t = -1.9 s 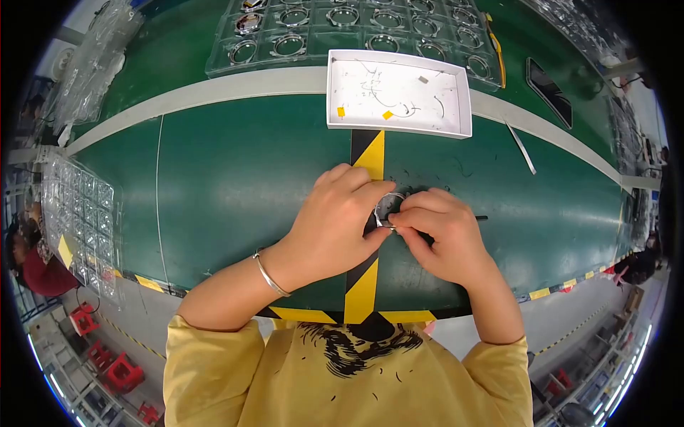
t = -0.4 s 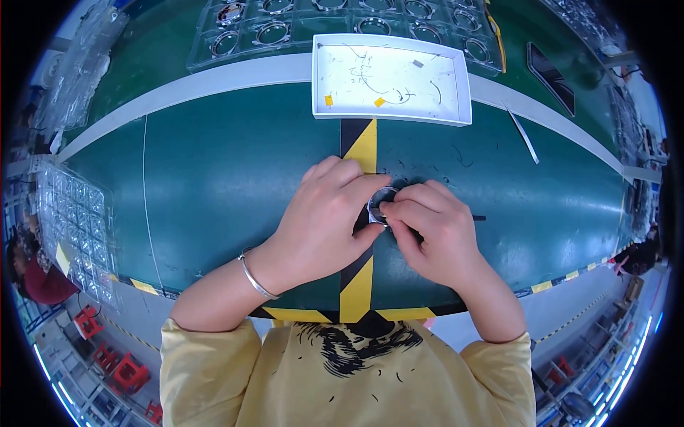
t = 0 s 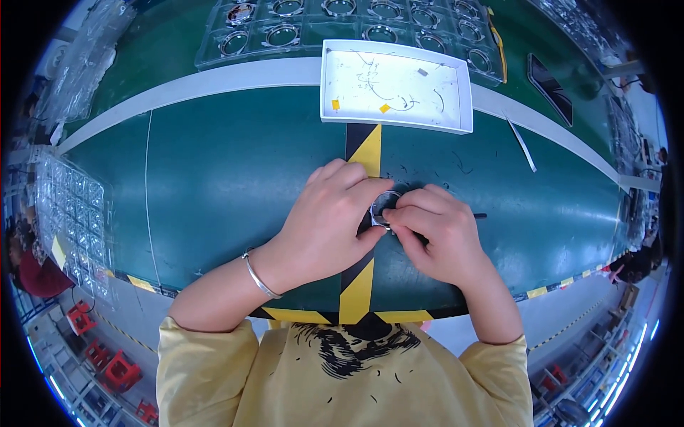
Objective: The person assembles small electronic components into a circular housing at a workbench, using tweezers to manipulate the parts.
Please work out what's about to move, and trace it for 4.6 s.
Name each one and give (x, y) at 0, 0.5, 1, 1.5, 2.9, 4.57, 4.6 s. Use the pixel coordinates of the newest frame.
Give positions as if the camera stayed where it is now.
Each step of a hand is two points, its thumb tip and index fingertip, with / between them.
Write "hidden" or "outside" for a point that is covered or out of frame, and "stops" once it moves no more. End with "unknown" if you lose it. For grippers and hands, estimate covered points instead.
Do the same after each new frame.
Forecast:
left hand: (372, 226)/(388, 187) (373, 225)/(390, 187) (374, 225)/(391, 187) (375, 225)/(391, 186) (377, 224)/(390, 187) (390, 222)/(401, 192) (390, 224)/(400, 193)

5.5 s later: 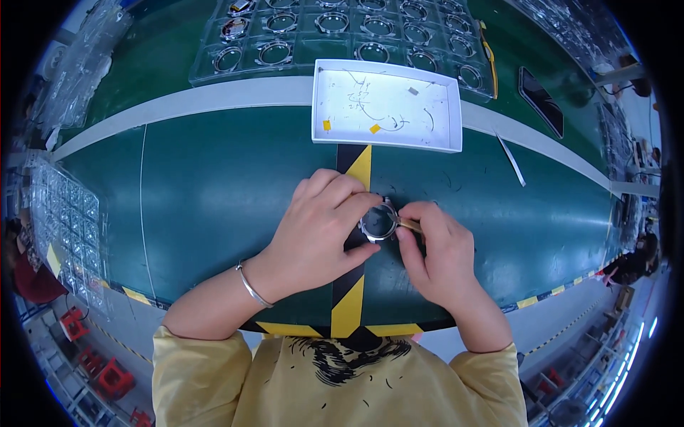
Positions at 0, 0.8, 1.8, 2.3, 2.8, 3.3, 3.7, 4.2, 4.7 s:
thin black-handled craft knife: (415, 226) (411, 250) (410, 253) (416, 252) (416, 252) (417, 252) (417, 247) (418, 243) (420, 241)
right hand: (401, 229)/(402, 218) (391, 251)/(387, 239) (393, 253)/(389, 240) (392, 252)/(387, 240) (391, 250)/(385, 237) stops

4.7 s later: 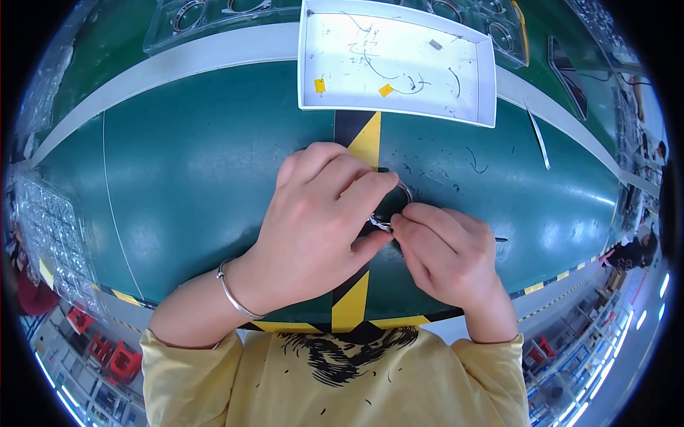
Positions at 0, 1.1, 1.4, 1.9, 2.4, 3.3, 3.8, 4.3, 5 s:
silver watch case ring: (390, 204) (392, 203) (395, 207) (395, 220) (393, 211) (387, 213) stops
thin black-handled craft knife: (436, 231) (433, 233) (415, 236) (412, 225) (454, 200) (432, 227) stops
left hand: (370, 231)/(392, 185) (371, 231)/(395, 185) (371, 231)/(398, 186) (381, 231)/(405, 194) (370, 240)/(398, 191) (369, 242)/(392, 199) stops
right hand: (402, 233)/(396, 223) (403, 232)/(396, 222) (397, 231)/(396, 216) (395, 230)/(396, 219) (449, 208)/(440, 182) (403, 233)/(389, 222) (405, 230)/(393, 226) (402, 231)/(391, 224) (402, 223)/(393, 218)

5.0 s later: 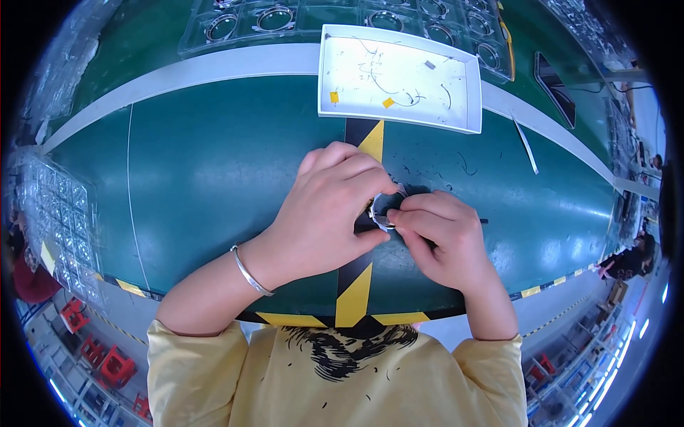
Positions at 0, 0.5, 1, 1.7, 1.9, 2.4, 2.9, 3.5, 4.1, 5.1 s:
thin black-handled craft knife: (430, 221) (432, 216) (428, 219) (433, 215) (431, 215) (431, 214) (432, 212) (429, 218) (429, 231) (428, 238)
left hand: (377, 233)/(391, 195) (374, 236)/(387, 195) (375, 227)/(382, 192) stops

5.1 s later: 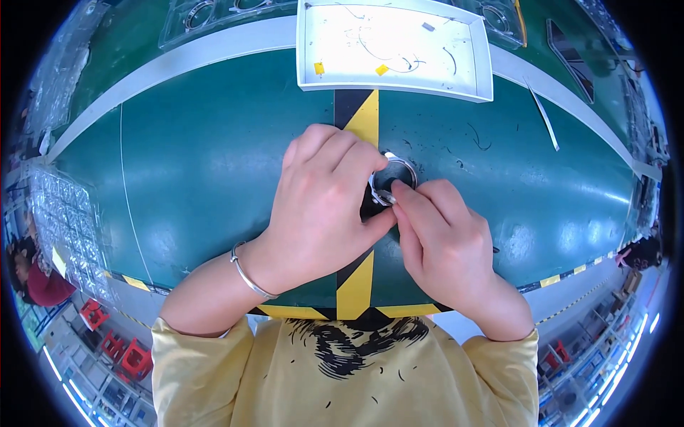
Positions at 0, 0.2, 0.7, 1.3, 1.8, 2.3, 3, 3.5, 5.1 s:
silver watch case ring: (393, 179) (392, 178) (388, 178) (390, 179) (391, 183) (391, 179) (390, 180) (389, 182) (414, 170)
thin black-handled craft knife: (436, 221) (435, 220) (437, 205) (436, 204) (442, 201) (439, 192) (439, 194) (439, 196) (432, 189)
right hand: (401, 209)/(395, 191) (401, 209)/(393, 189) (400, 199)/(390, 183) (400, 198)/(392, 182) (403, 210)/(394, 194) (404, 200)/(395, 190) (402, 199)/(394, 192) (403, 201)/(395, 193) (400, 186)/(404, 180)

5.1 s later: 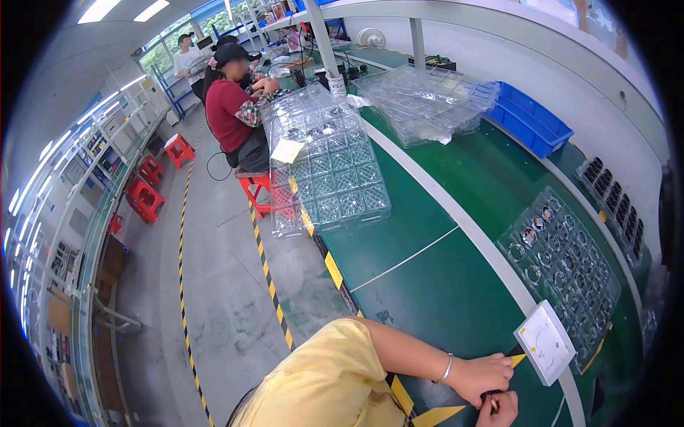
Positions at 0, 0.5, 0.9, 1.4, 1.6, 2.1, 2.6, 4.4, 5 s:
thin black-handled craft knife: (495, 407) (513, 409) (507, 403) (489, 417) stops
left hand: (477, 404)/(488, 392) (471, 402)/(489, 391) (474, 401)/(491, 389) (463, 401)/(492, 391) stops
right hand: (486, 396)/(490, 395) (509, 392)/(510, 404) (504, 404)/(508, 397) (476, 411)/(479, 403) (475, 411)/(480, 404) (476, 409)/(480, 402) (478, 407)/(481, 402) (476, 408)/(479, 402) (480, 404)/(484, 397)

